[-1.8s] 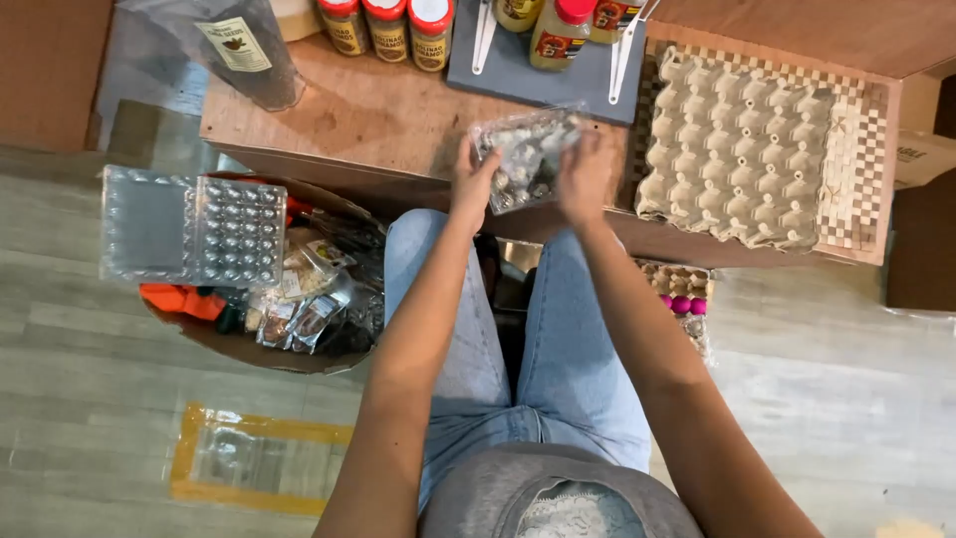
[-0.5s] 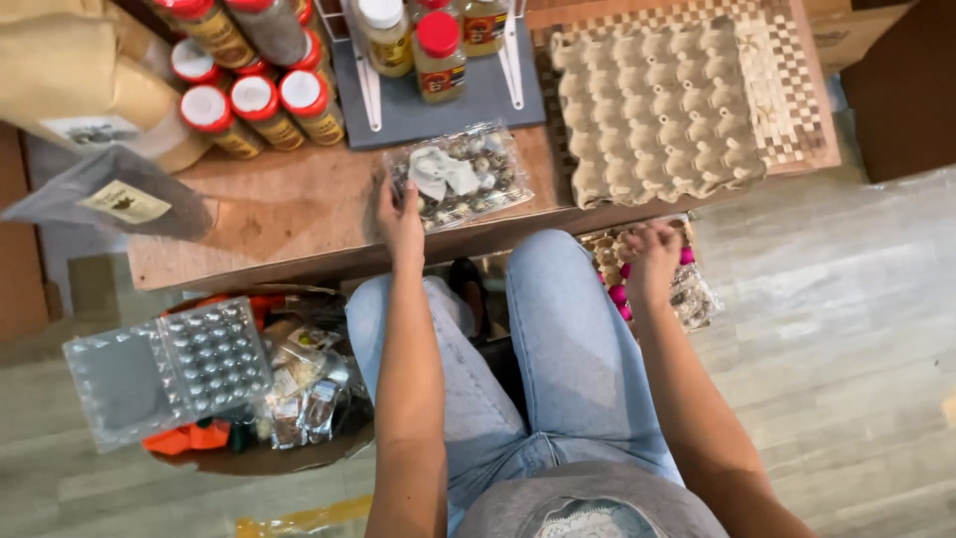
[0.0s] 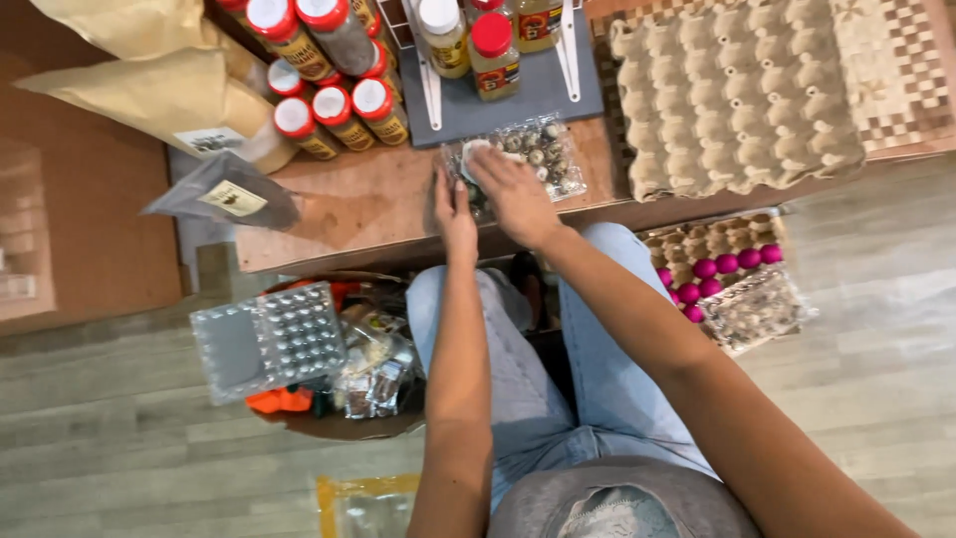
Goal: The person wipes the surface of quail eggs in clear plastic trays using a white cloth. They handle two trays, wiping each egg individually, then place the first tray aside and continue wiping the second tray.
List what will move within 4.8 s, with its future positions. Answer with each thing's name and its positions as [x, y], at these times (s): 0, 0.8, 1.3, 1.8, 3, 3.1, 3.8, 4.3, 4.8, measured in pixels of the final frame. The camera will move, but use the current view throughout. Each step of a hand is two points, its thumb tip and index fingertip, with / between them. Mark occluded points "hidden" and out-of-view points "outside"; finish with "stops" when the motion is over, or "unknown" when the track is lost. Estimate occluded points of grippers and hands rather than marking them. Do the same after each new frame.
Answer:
white cloth: [478, 155] [516, 149] [549, 151] [488, 182] [549, 164] [514, 178] [523, 178] [554, 170] [505, 155]
left hand: [461, 178]/[440, 162] [448, 182]/[444, 176] [467, 201]/[452, 186] [452, 199]/[454, 183] [470, 201]/[454, 180] stops
right hand: [487, 186]/[463, 162] [499, 179]/[485, 154] [530, 179]/[520, 152] [471, 218]/[457, 193] [544, 208]/[521, 177] [514, 223]/[483, 193] [519, 225]/[498, 194] [539, 215]/[530, 181] [487, 194]/[476, 165]

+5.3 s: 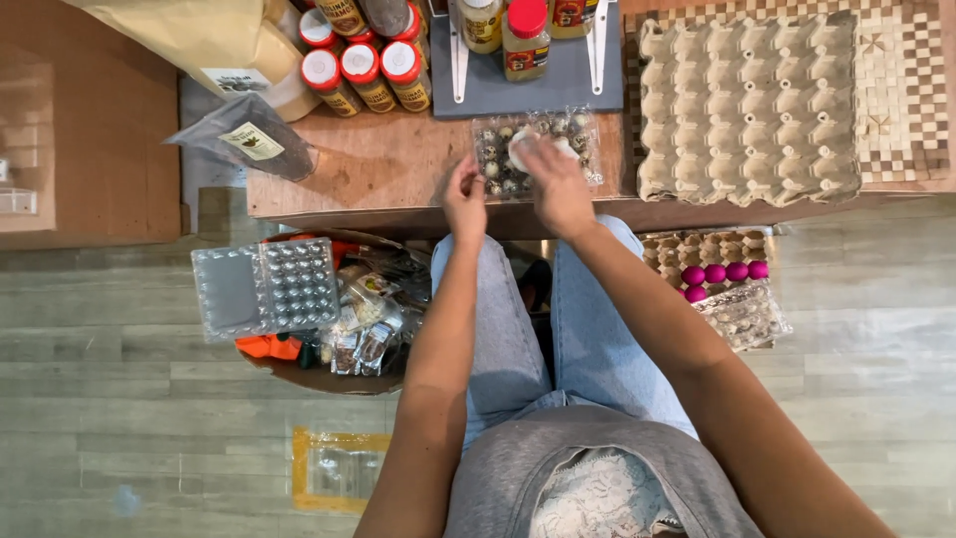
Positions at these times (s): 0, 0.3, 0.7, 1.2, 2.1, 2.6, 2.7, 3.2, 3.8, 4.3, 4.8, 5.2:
clear plastic tray of quail eggs: [536, 155] [537, 152] [534, 159] [534, 162] [531, 161] [532, 164] [532, 164] [511, 167] [504, 170] stops
white cloth: [538, 148] [543, 152] [537, 157] [537, 158] [537, 159] [538, 162] [538, 162] [515, 160] [511, 162] [506, 135] [507, 127] [503, 125]
left hand: [483, 177]/[468, 154] [551, 197]/[552, 157] [546, 197]/[543, 164] [544, 198]/[542, 166] [546, 197]/[542, 166] [545, 198]/[542, 168] [545, 197]/[543, 169] [529, 183]/[520, 167] [528, 185]/[516, 171] [567, 154]/[569, 139] [569, 161]/[566, 164] [562, 159]/[557, 164]
right hand: [538, 175]/[510, 147] [600, 110]/[593, 112] [586, 114]/[587, 121] [588, 120]/[592, 126] [586, 121]/[585, 130] [585, 119]/[588, 124] [585, 121]/[588, 126] [577, 142]/[576, 147] [570, 152]/[572, 157] [576, 155]/[574, 156] [580, 170]/[578, 165] [577, 158]/[575, 163]

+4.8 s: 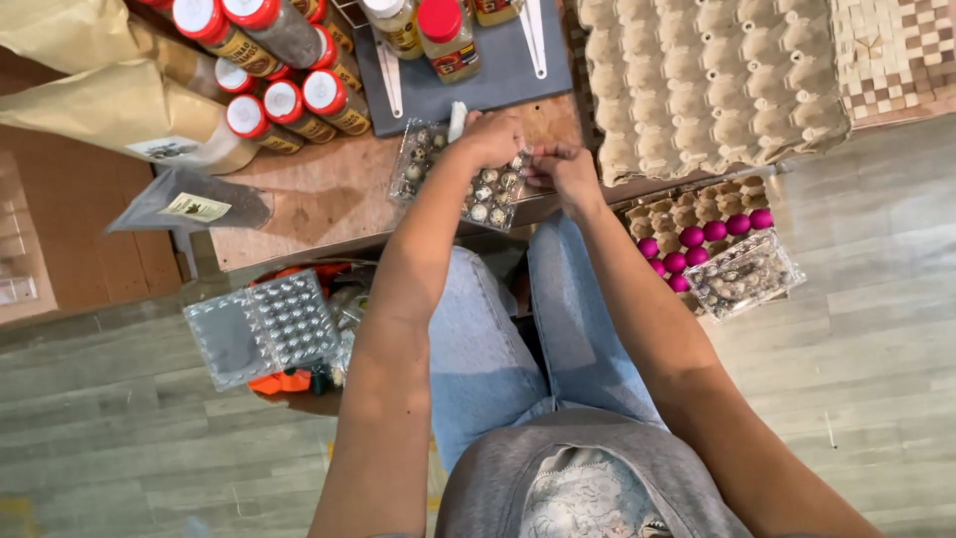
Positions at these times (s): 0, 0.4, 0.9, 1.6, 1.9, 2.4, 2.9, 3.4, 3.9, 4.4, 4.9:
clear plastic tray of quail eggs: [459, 175] [457, 176] [457, 177] [455, 178] [455, 178] [456, 182] [450, 180] [464, 173] [452, 171] [443, 185] [440, 197]
white cloth: [457, 121] [452, 122] [449, 125] [446, 126] [442, 127] [457, 146] [467, 148] [402, 196] [448, 179] [480, 126] [506, 187]
left hand: [526, 147]/[525, 149] [517, 147]/[514, 153] [518, 140]/[515, 151] [514, 141]/[510, 147] [504, 134]/[514, 129] [465, 187]/[467, 166] [415, 206]/[375, 211] [394, 208]/[391, 205] [410, 196]/[397, 205] [447, 196]/[415, 206] [447, 216]/[382, 205]
right hand: [532, 161]/[529, 156] [528, 148]/[526, 153] [516, 145]/[521, 153] [513, 142]/[514, 150] [511, 141]/[519, 150] [520, 145]/[518, 145] [506, 139]/[502, 109] [410, 227]/[413, 224] [458, 213]/[443, 196] [484, 155]/[482, 133] [509, 185]/[498, 180]

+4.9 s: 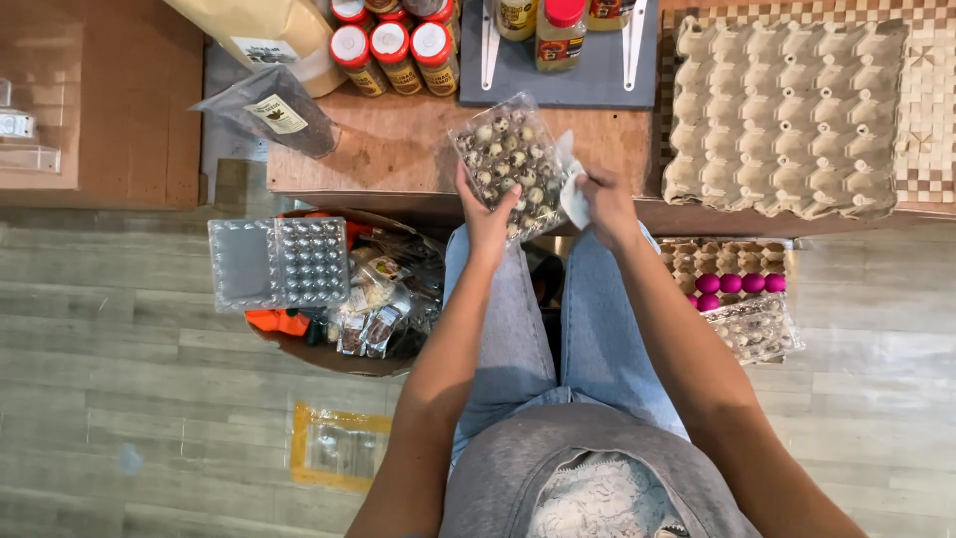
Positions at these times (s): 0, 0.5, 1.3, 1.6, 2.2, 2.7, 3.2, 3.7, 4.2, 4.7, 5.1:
clear plastic tray of quail eggs: [512, 169] [538, 197] [569, 263] [574, 302] [601, 385] [611, 447] [584, 436] [608, 448] [577, 419] [578, 425] [563, 416]
white cloth: [571, 179] [597, 186] [636, 266] [642, 293] hidden hidden hidden [583, 260] [650, 249] [585, 234] hidden
left hand: [522, 183]/[459, 159] [534, 219]/[475, 175] [571, 288]/[510, 221] [569, 332]/[509, 250] [594, 446]/[526, 332] [600, 486]/[538, 367] [584, 476]/[518, 359] [589, 479]/[526, 358] [565, 454]/[496, 351] [571, 461]/[498, 354] [558, 454]/[480, 350]
right hand: [575, 177]/[565, 171] [600, 145]/[569, 164] [617, 222]/[585, 225] [618, 252]/[585, 262] [657, 328]/[624, 334] [648, 320]/[619, 325] [635, 323]/[611, 328] [633, 314]/[624, 273] [639, 305]/[637, 264] [634, 310]/[617, 280] [637, 314]/[614, 287]

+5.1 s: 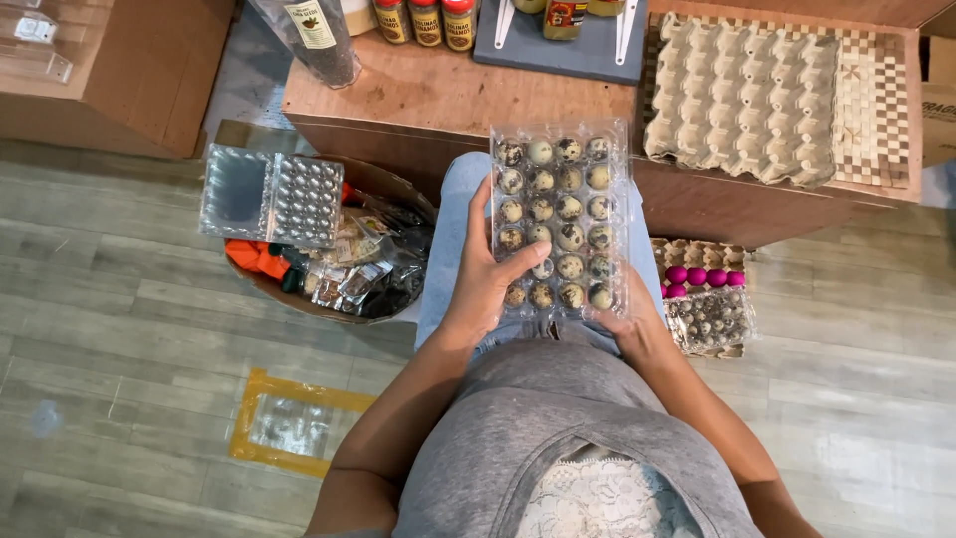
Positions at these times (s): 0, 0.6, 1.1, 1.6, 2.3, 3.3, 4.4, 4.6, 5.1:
clear plastic tray of quail eggs: [559, 223] [566, 226] [567, 230] [574, 227] [588, 238] [578, 237] [572, 194] [573, 208] [592, 208]
white cloth: hidden hidden hidden hidden hidden hidden [562, 217] [535, 148] [538, 215]
left hand: [553, 243]/[488, 170] [556, 253]/[491, 173] [561, 248]/[498, 171] [567, 253]/[501, 172] [569, 260]/[514, 174] [520, 205]/[521, 180] [570, 253]/[584, 239] [540, 182]/[555, 175] [545, 249]/[559, 240]
right hand: [621, 203]/[601, 192] [609, 185]/[576, 182] [602, 258]/[582, 249] [597, 227]/[567, 216] [609, 221]/[567, 204] [612, 232]/[605, 217] [596, 184]/[596, 178] [595, 201]/[596, 192] [617, 205]/[617, 189]

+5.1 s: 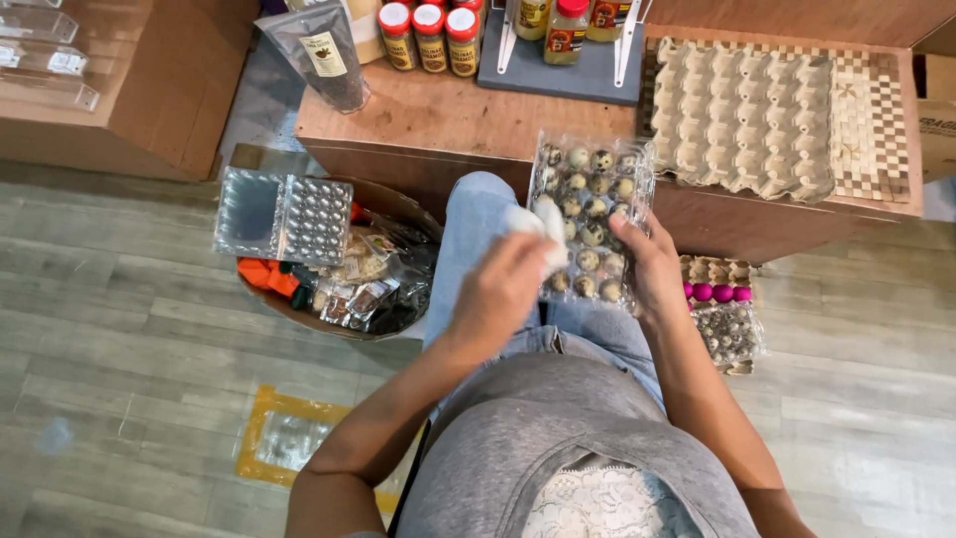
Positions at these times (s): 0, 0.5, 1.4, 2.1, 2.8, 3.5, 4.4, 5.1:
clear plastic tray of quail eggs: [590, 221] [588, 227] [591, 223] [581, 228] [557, 237] [569, 248] [578, 264] [572, 261]
white cloth: [538, 229] [527, 205] [529, 210] [587, 214] [564, 225] [525, 200] [545, 167] [596, 165]
left hand: [545, 261]/[558, 252] [527, 226]/[530, 204] [530, 236]/[525, 212] [569, 233]/[581, 206] [524, 248]/[509, 216] [561, 253]/[542, 209] [567, 268]/[540, 222] [556, 263]/[540, 226]
right hand: [614, 217]/[614, 202] [620, 223]/[615, 211] [628, 216]/[620, 211] [613, 223]/[607, 210] [629, 214]/[648, 168] [549, 217]/[524, 213] [552, 177]/[541, 161] [605, 175]/[593, 171]

